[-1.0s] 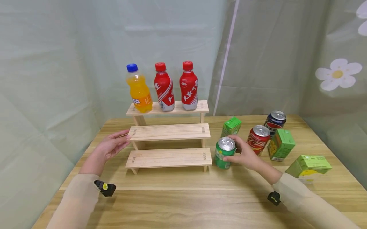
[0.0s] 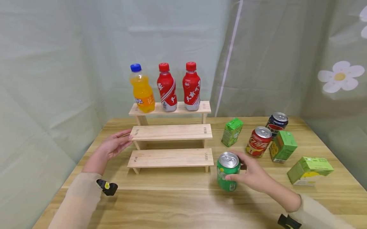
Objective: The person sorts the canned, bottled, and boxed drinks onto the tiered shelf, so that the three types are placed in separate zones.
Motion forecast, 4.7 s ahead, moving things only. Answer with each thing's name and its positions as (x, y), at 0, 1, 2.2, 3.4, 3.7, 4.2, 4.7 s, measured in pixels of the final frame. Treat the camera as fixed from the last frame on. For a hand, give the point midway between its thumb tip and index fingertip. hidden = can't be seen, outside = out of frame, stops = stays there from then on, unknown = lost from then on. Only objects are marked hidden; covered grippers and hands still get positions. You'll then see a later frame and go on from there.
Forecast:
green Sprite can: (228, 172) (188, 156) (154, 125) (146, 120) stops
right hand: (220, 165) (178, 149) (144, 117) (138, 112) (137, 112) (138, 114) (147, 115)

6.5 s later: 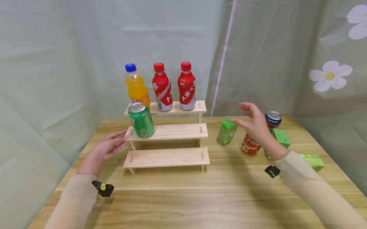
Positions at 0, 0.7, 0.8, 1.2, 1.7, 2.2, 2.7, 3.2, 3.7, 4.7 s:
dark blue Pepsi can: (272, 121) (272, 121) (272, 121) (272, 121) (272, 121) (272, 121) (272, 121) (268, 120) (267, 121) (265, 113)
right hand: (230, 112) (243, 116) (244, 116) (250, 115) (263, 104) (265, 104) (268, 111) (267, 118) (265, 121) (263, 109)

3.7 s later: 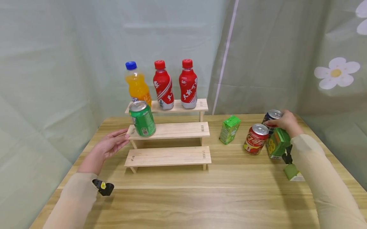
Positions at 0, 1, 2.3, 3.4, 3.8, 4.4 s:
dark blue Pepsi can: (271, 121) (269, 114) (240, 109) (182, 117) (173, 118) (168, 118)
right hand: (268, 120) (266, 107) (236, 99) (174, 108) (165, 110) (158, 109)

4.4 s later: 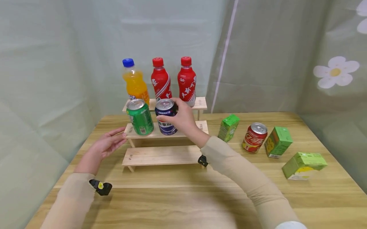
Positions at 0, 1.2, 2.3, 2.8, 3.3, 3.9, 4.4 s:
right hand: (157, 108) (184, 114) (236, 124) (246, 128) (251, 130) (251, 132) (244, 129)

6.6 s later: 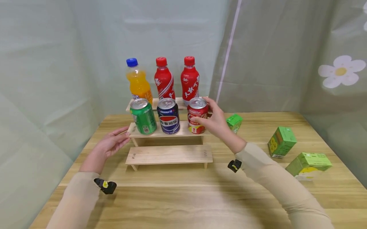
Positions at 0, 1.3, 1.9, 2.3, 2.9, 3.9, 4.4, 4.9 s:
green chrysanthemum tea carton: (282, 142) (282, 142) (282, 142) (282, 142) (282, 142) (281, 141) (271, 146) (261, 155)
right hand: (191, 108) (207, 111) (246, 118) (266, 122) (281, 130) (280, 135) (269, 140) (261, 149)

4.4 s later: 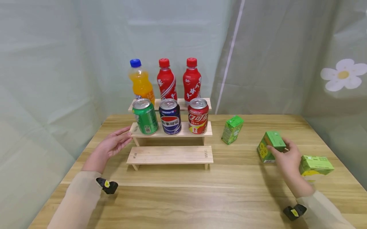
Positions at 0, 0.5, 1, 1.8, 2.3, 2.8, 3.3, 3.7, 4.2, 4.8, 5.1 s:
green chrysanthemum tea carton: (271, 147) (261, 155) (248, 163) (211, 168) (186, 162) (162, 155) (148, 150) (146, 148) stops
right hand: (270, 142) (262, 151) (248, 157) (211, 162) (185, 154) (161, 147) (147, 141) (143, 139) (142, 137) (147, 141) (156, 145)

